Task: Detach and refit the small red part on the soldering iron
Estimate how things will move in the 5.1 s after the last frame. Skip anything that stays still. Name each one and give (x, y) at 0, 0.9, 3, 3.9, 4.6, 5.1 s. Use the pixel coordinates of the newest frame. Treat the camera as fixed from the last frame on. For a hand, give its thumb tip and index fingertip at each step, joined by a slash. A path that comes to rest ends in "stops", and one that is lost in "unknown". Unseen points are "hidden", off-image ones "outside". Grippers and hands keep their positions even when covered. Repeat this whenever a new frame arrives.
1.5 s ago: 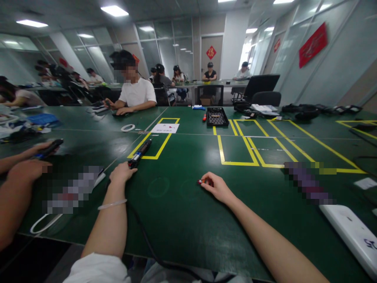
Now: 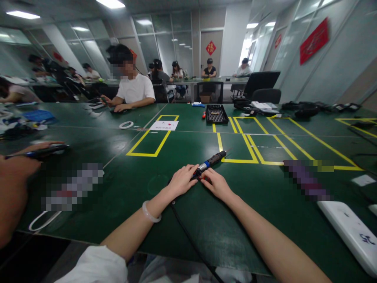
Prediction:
black and blue corded soldering iron: (207, 165) (209, 167) (135, 155) stops
small red part: (200, 178) hidden hidden (188, 168) (200, 178) (200, 177)
left hand: (196, 180)/(200, 166) (198, 185)/(202, 168) (130, 168)/(127, 161) (186, 170)/(189, 168) (202, 179)/(202, 177) (200, 177)/(201, 176)

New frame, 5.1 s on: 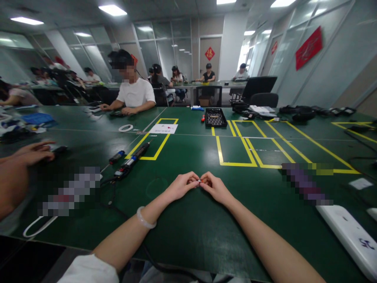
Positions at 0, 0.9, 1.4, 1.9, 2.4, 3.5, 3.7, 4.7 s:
black and blue corded soldering iron: (132, 161) (142, 157) (183, 159) (208, 168) (209, 170) (210, 168) (196, 166) (137, 159)
small red part: (199, 182) (198, 183) (198, 182) hidden hidden hidden (184, 177) hidden
left hand: (199, 182)/(200, 181) (141, 171)/(136, 166) (177, 174)/(176, 163) (198, 183)/(201, 170) (199, 188)/(203, 171) (199, 183)/(201, 170) (186, 180)/(186, 168) (130, 174)/(128, 171)

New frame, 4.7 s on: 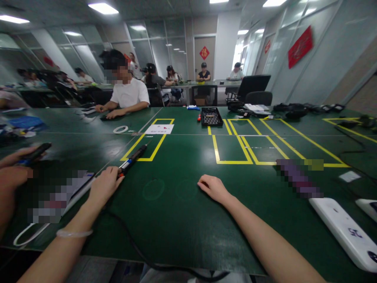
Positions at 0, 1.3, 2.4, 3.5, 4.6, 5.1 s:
black and blue corded soldering iron: (130, 160) (132, 164) (132, 160) (198, 165) (202, 166) (196, 166)
small red part: hidden (198, 180) (195, 181) (193, 179) (194, 181) (187, 179)
left hand: (124, 176)/(122, 173) (198, 182)/(198, 180) (130, 176)/(125, 172) (191, 183)/(193, 169) (197, 184)/(197, 170) (189, 182)/(190, 169)

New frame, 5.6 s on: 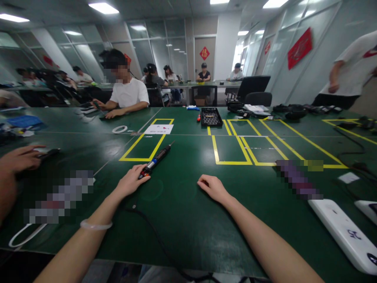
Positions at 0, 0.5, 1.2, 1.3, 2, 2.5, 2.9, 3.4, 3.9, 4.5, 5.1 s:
black and blue corded soldering iron: (154, 162) (146, 162) (132, 162) (132, 162) (132, 162) (132, 162) (132, 162) (132, 160) (152, 158) (196, 166) (202, 169)
small red part: (147, 174) (160, 173) (184, 173) (192, 177) (197, 181) (197, 180) (196, 181) (193, 183) (192, 184) (193, 181) hidden

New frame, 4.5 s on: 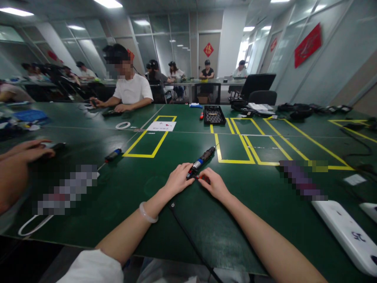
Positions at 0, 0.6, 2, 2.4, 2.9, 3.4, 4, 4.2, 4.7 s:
black and blue corded soldering iron: (200, 162) (206, 166) (147, 158) (135, 156) (128, 155) stops
small red part: (197, 178) hidden hidden hidden (162, 162) (197, 177) (198, 177) (197, 177) (195, 178)
left hand: (193, 179)/(195, 166) (197, 184)/(201, 168) (142, 171)/(141, 161) (129, 170)/(126, 164) (162, 164)/(161, 163) (199, 182)/(198, 176) (198, 179)/(199, 175) (198, 180)/(199, 178) (149, 163)/(142, 153)

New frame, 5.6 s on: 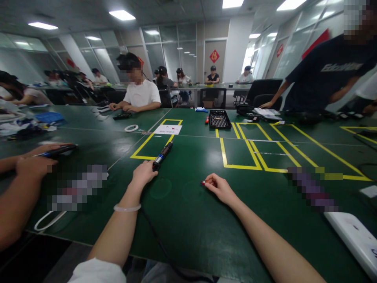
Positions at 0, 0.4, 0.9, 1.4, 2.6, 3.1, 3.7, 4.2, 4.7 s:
black and blue corded soldering iron: (161, 156) (190, 161) (215, 171) (215, 171) (173, 162) (144, 159) stops
small red part: (203, 182) (203, 182) (204, 183) (205, 185) (165, 176) hidden hidden (194, 173) (206, 183)
left hand: (157, 172)/(155, 163) (183, 176)/(184, 164) (203, 188)/(208, 173) (205, 189)/(208, 174) (167, 177)/(165, 167) (138, 171)/(134, 164) (137, 168)/(134, 169) (193, 176)/(195, 173) (207, 186)/(207, 181)

